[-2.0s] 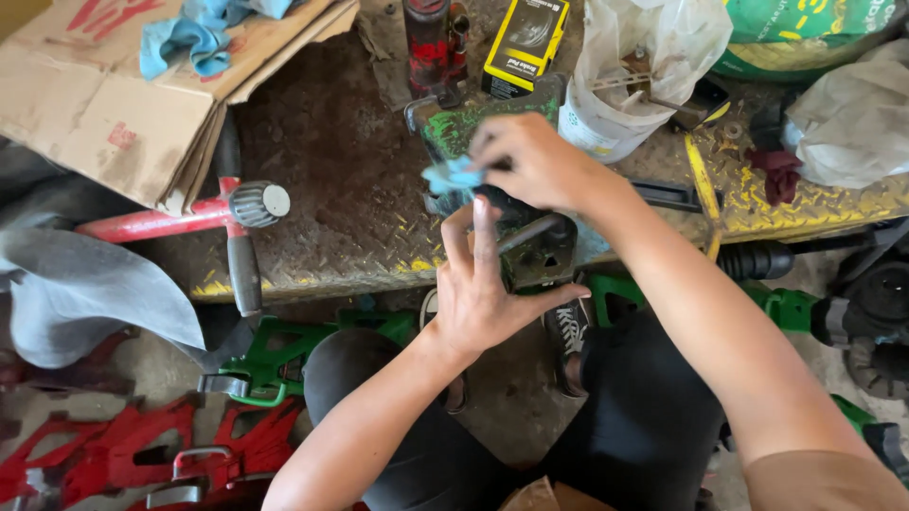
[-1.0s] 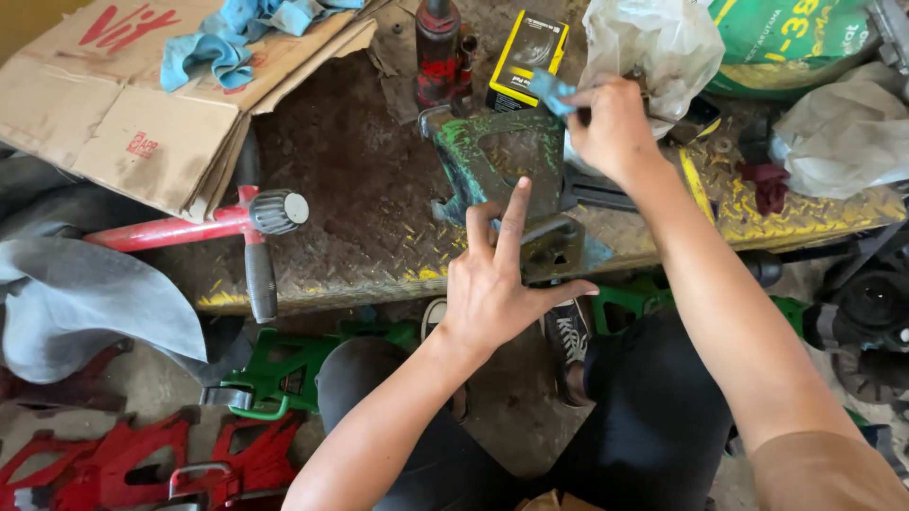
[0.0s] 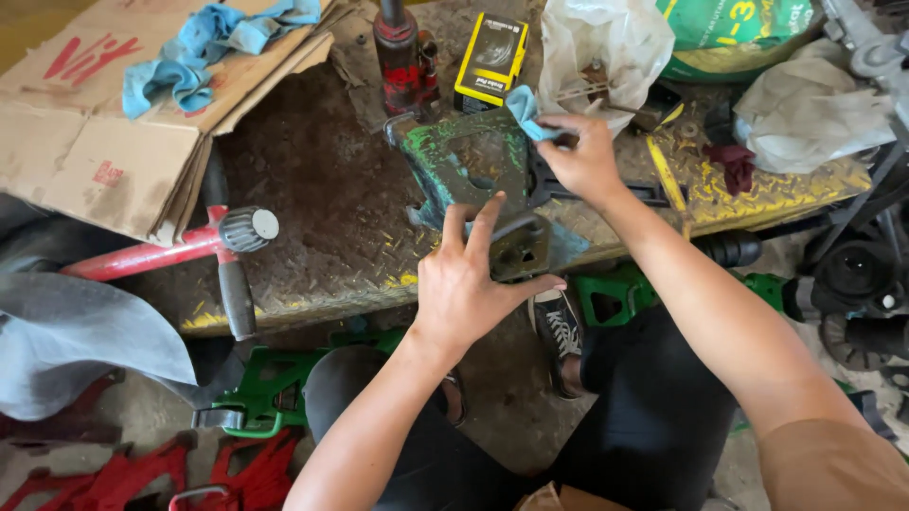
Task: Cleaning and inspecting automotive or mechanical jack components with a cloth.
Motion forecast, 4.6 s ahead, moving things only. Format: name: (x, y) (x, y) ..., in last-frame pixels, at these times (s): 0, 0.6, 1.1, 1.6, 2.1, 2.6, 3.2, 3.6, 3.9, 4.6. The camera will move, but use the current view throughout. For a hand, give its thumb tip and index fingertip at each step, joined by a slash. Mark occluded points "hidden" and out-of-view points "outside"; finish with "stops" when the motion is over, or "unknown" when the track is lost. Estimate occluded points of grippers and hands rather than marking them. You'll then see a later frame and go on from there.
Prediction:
worn green metal jack stand base: (480, 177) (487, 185) (482, 198) (484, 190) (473, 217) (478, 216) (483, 199) (486, 181) (425, 159) (394, 173)
small light blue cleaning cloth: (528, 112) (542, 124) (511, 158) (461, 209) (415, 176) (422, 177) (523, 167) (534, 175) (456, 189) (420, 140)
left hand: (561, 287)/(498, 192) (564, 299)/(506, 206) (566, 319)/(530, 252) (564, 324)/(525, 275) (561, 324)/(527, 275) (562, 323)/(528, 273) (565, 315)/(513, 249) (533, 276)/(482, 226) (408, 244)/(370, 202) (370, 263)/(346, 219)
right hand: (542, 146)/(538, 125) (545, 146)/(546, 136) (537, 181)/(523, 168) (490, 227)/(459, 220) (440, 193)/(415, 186) (455, 181)/(437, 172) (540, 197)/(527, 181) (542, 196)/(534, 178) (475, 222)/(457, 190) (452, 172)/(427, 144)

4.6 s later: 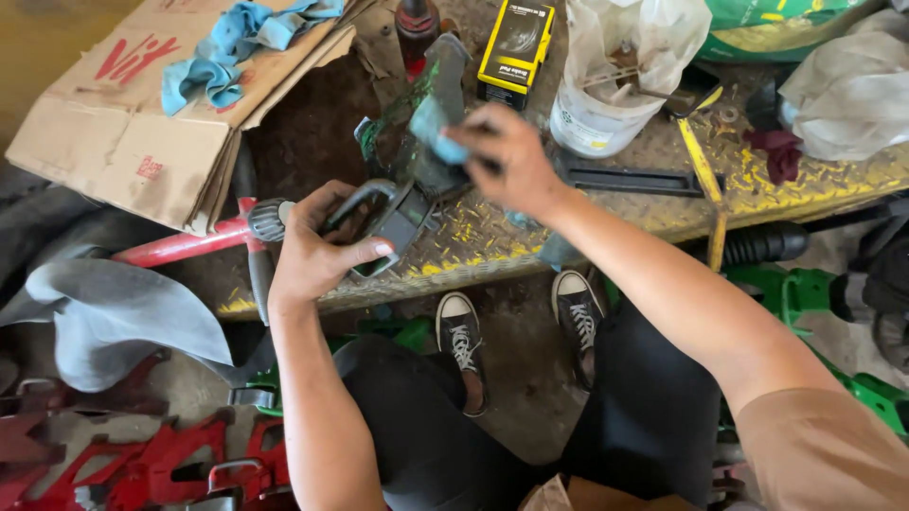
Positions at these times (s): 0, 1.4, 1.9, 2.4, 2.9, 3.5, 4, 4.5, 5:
worn green metal jack stand base: (412, 163) (430, 152) (429, 151) (438, 147) (429, 144) (415, 145) (412, 145) (409, 132) (427, 122)
small light blue cleaning cloth: (438, 131) (507, 177) (451, 161) (523, 125) (514, 148) (497, 146) (433, 194) (455, 132) (471, 153)
left hand: (389, 248)/(368, 207) (392, 247)/(365, 226) (422, 244)/(389, 227) (425, 234)/(397, 217) (426, 222)/(403, 205) (405, 209)/(378, 215) (401, 198)/(375, 207) (403, 158)/(385, 178) (435, 158)/(407, 179)
right hand: (469, 162)/(444, 134) (513, 186)/(513, 164) (483, 201)/(459, 167) (531, 157)/(528, 135) (503, 154)/(507, 145) (487, 152)/(493, 139) (448, 215)/(436, 202) (448, 165)/(447, 146) (469, 163)/(459, 147)

